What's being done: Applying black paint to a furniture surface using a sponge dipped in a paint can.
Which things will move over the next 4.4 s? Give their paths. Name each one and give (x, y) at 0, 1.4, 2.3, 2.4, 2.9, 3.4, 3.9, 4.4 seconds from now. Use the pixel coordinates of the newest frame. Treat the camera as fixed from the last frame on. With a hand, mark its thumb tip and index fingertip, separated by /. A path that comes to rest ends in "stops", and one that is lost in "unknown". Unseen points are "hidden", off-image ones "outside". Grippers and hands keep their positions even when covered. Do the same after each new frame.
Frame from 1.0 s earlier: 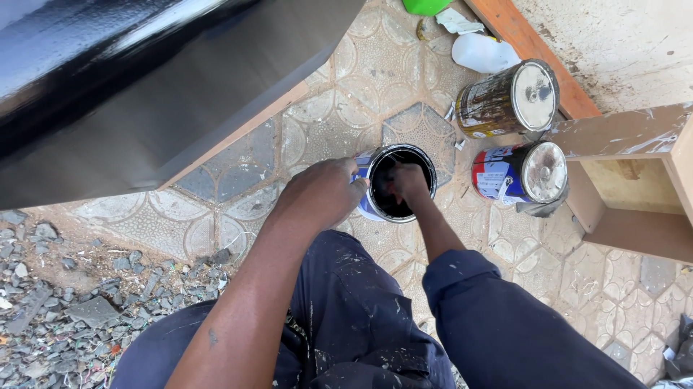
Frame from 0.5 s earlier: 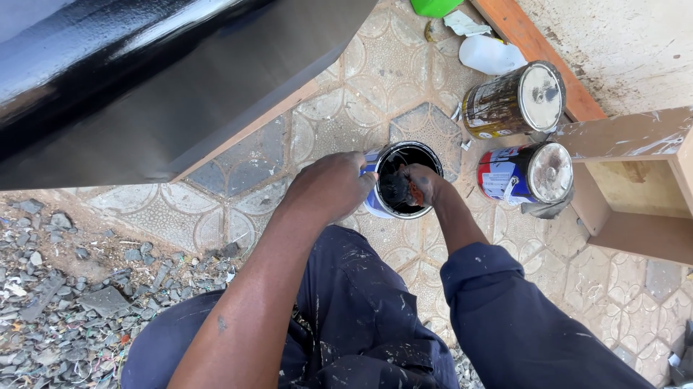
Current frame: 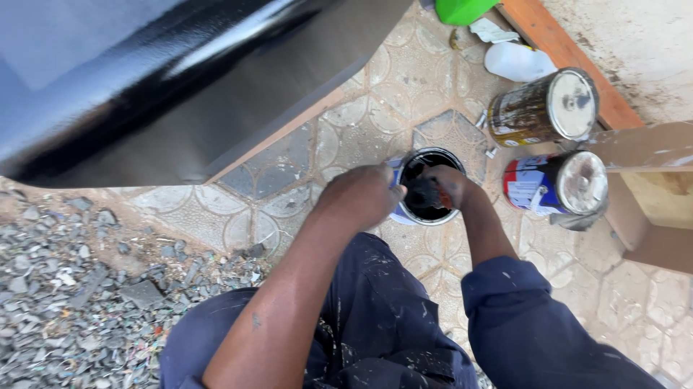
paint-soaked black and orange sponge: (428, 193) (248, 164) (189, 203) (188, 209) (346, 97) (296, 133) (242, 171) (366, 84)
left hand: (402, 188)/(390, 188) (367, 203)/(349, 201) (272, 191)/(254, 217) (273, 191)/(263, 216) (294, 193)/(264, 215) (286, 173)/(277, 205) (264, 163)/(260, 200) (266, 164)/(262, 199)
right hand: (419, 174)/(416, 176) (255, 164)/(254, 158) (206, 194)/(199, 199) (198, 208)/(191, 209) (351, 98)/(345, 95) (299, 134)/(300, 137) (250, 170)/(245, 169) (368, 82)/(375, 82)

